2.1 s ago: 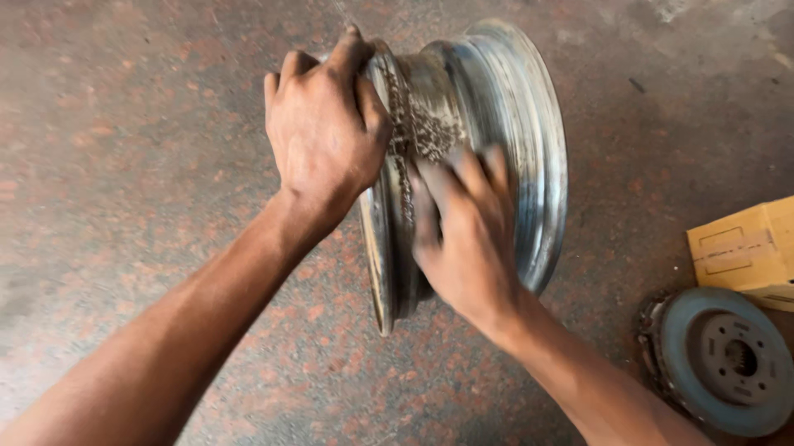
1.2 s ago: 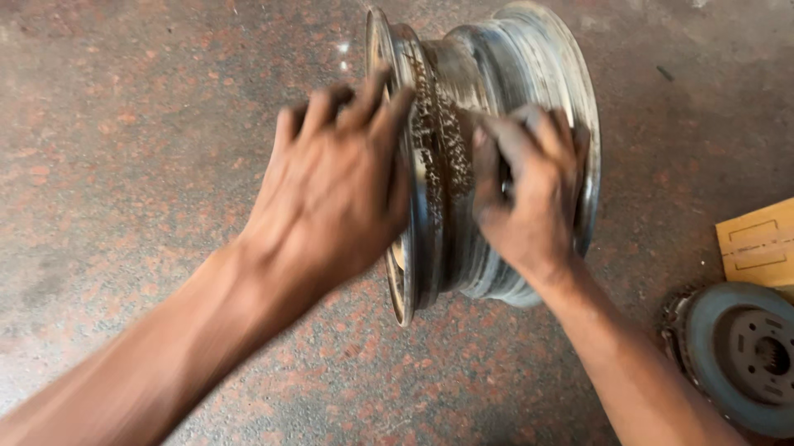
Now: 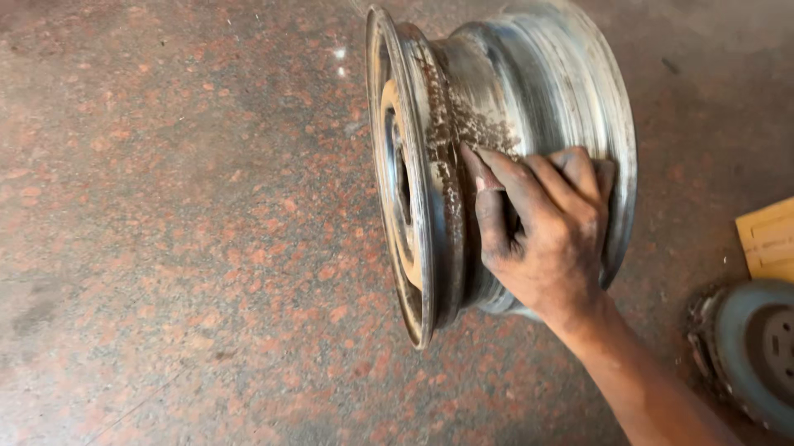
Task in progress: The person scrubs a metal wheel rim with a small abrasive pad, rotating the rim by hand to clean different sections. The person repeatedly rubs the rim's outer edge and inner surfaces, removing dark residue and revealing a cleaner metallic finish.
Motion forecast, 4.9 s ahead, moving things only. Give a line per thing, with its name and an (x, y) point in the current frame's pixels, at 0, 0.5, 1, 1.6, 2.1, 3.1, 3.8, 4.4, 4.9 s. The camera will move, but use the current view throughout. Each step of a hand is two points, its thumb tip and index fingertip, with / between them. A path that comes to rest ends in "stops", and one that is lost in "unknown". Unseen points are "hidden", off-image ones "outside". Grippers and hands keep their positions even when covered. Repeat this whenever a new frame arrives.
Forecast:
metal wheel rim: (499, 167) (492, 149) (504, 161) (508, 147) (508, 143) (498, 153) (507, 155) (505, 162) (497, 159)
small brown abrasive pad: (479, 168) (465, 151) (470, 179) (453, 176) (435, 85) (439, 70) (472, 152) (477, 132) (484, 127)
left hand: (395, 329)/(395, 238) (386, 232)/(389, 178) (364, 100)/(368, 85) (405, 9)/outside (396, 36)/outside (409, 73)/(396, 5) (417, 119)/(405, 59) (418, 112)/(393, 21) (426, 108)/(393, 29)
right hand: (483, 182)/(489, 154) (467, 167)/(470, 140) (470, 202)/(475, 159) (454, 184)/(451, 153) (461, 144)/(451, 95) (494, 137)/(463, 99) (489, 168)/(473, 139) (500, 193)/(480, 121) (497, 166)/(492, 126)

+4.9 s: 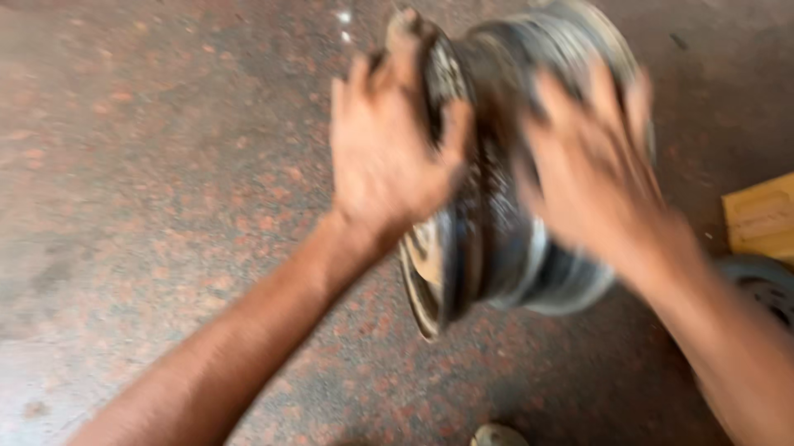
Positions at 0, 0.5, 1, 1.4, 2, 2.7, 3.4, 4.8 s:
metal wheel rim: (521, 164) (521, 168) (523, 158) (515, 153) (513, 180) (517, 157) (529, 160) (531, 149)
small brown abrasive pad: (506, 130) (503, 155) (483, 199) (505, 157) (496, 224) (600, 157) (483, 211) (489, 129)
left hand: (455, 116)/(420, 40) (446, 104)/(421, 34) (446, 89)/(420, 19) (447, 51)/(414, 20) (430, 67)/(393, 8) (437, 56)/outside (433, 72)/(425, 6) (437, 88)/(435, 21)
right hand: (518, 167)/(514, 129) (507, 194)/(518, 144) (498, 219)/(492, 182) (506, 197)/(513, 152) (484, 238)/(510, 197) (586, 184)/(580, 156) (484, 209)/(478, 181) (483, 151)/(497, 167)

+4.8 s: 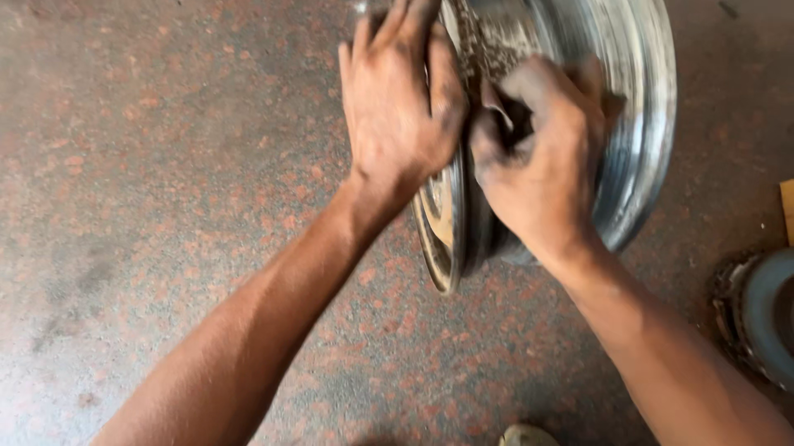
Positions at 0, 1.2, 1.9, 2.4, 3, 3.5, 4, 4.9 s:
metal wheel rim: (540, 121) (566, 123) (564, 111) (539, 125) (540, 111) (533, 122) (536, 115) (541, 133)
small brown abrasive pad: (494, 102) (575, 154) (533, 138) (505, 85) (515, 79) (508, 64) (511, 67) (494, 82)
left hand: (437, 60)/outside (439, 77)/outside (447, 8)/outside (442, 26)/outside (433, 28)/outside (430, 41)/outside (426, 46)/outside (426, 19)/outside
right hand: (489, 126)/(503, 142) (561, 161)/(573, 159) (506, 125)/(520, 129) (486, 105)/(497, 120) (484, 100)/(494, 103) (484, 95)/(491, 110) (462, 70)/(471, 83) (473, 115)/(487, 118)

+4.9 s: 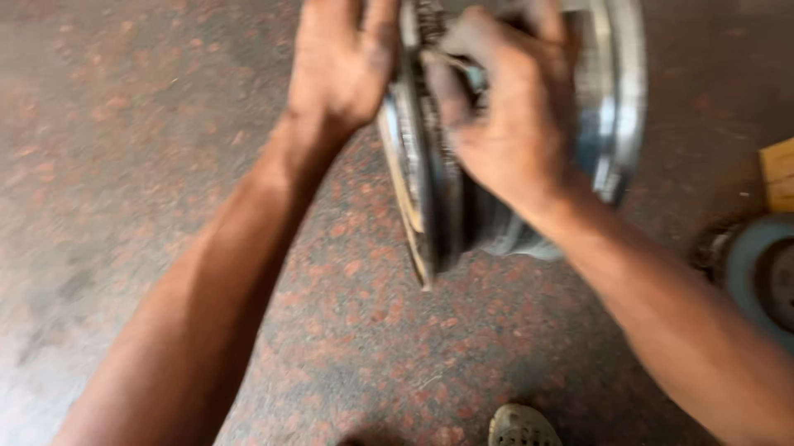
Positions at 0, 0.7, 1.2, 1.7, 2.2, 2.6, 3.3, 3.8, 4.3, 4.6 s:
metal wheel rim: (511, 118) (515, 102) (508, 99) (499, 103) (508, 114) (501, 104) (508, 106) (511, 118) (511, 138) (513, 130)
small brown abrasive pad: (462, 68) (466, 148) (492, 153) (483, 65) (491, 122) (488, 14) (478, 47) (479, 48) outside (577, 21)
left hand: (389, 5)/outside outside outside outside outside (396, 5)/outside (406, 20)/outside (414, 73)/outside (414, 92)/(392, 4) (421, 97)/(396, 17)
right hand: (442, 102)/(456, 105) (448, 138)/(460, 135) (477, 142)/(495, 143) (480, 98)/(486, 92) (480, 93)/(496, 65) (483, 58)/(490, 16) (492, 90)/(481, 58) (477, 72)/(471, 45) outside (584, 41)/(585, 26)

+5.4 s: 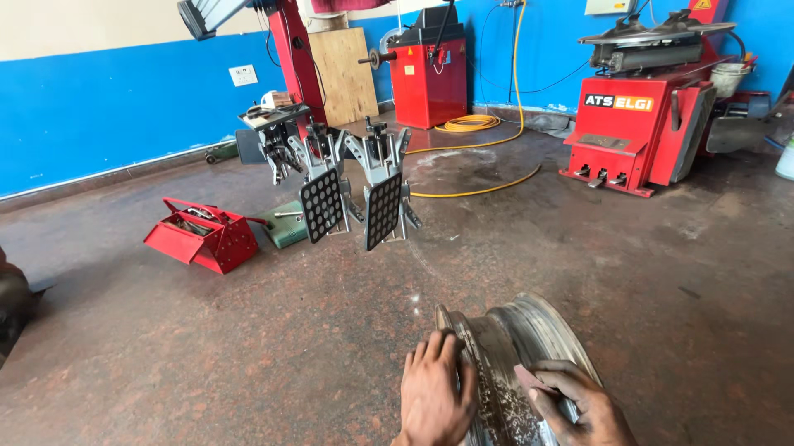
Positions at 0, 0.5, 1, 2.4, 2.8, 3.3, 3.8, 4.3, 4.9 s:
metal wheel rim: (521, 390) (522, 405) (524, 394) (523, 387) (515, 372) (512, 362) (509, 359) (504, 351) (507, 351)
small brown abrasive pad: (531, 380) (527, 373) (510, 382) (483, 340) (481, 335) (478, 308) (474, 303) (476, 323) (486, 341)
left hand: (466, 364)/(452, 338) (462, 351)/(439, 318) (458, 344)/(439, 316) (445, 298)/(433, 276) (441, 293)/(432, 268) (439, 296)/(430, 268) (439, 301)/(429, 269) (436, 296)/(427, 264) (438, 292)/(429, 263)
right hand: (535, 393)/(526, 373) (532, 388)/(524, 369) (512, 391)/(507, 370) (489, 355)/(486, 343) (486, 339)/(479, 319) (486, 332)/(473, 318) (492, 329)/(469, 298) (483, 328)/(472, 309) (484, 350)/(483, 332)

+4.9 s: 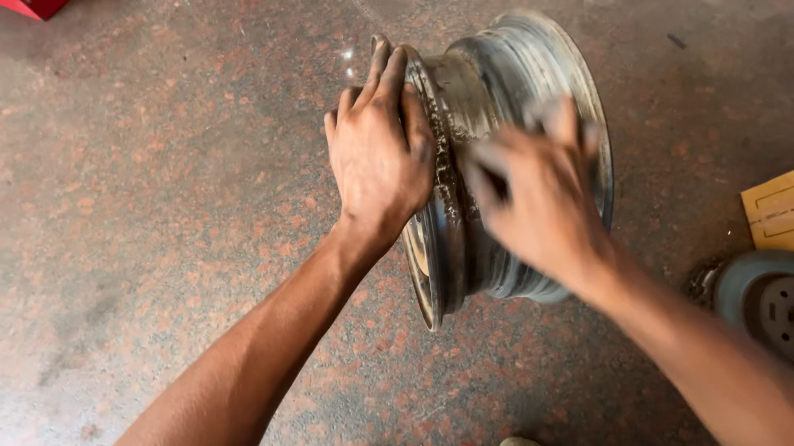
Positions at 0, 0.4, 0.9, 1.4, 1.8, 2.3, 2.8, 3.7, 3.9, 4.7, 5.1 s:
metal wheel rim: (499, 171) (503, 159) (500, 166) (497, 159) (494, 169) (488, 178) (496, 163) (493, 154) (495, 158) (496, 164) (501, 155)
small brown abrasive pad: (471, 159) (466, 144) (463, 125) (461, 113) (450, 107) (461, 166) (471, 125) (462, 155) (470, 193) (454, 116) (457, 124)
left hand: (407, 90)/(393, 43) (411, 91)/(394, 44) (409, 89)/(393, 41) (405, 81)/(391, 36) (401, 87)/(388, 43) (401, 77)/(390, 35) (408, 82)/(391, 38) (397, 49)/(389, 26) (400, 29)/(386, 1) (401, 61)/(390, 26) (403, 73)/(394, 33)
right hand: (468, 170)/(469, 147) (493, 192)/(471, 151) (492, 183)/(455, 132) (468, 167)/(450, 114) (462, 161)/(446, 114) (459, 194)/(455, 153) (464, 193)/(477, 144) (456, 207)/(467, 154) (452, 230)/(465, 173) (447, 177)/(461, 131) (449, 177)/(454, 133)

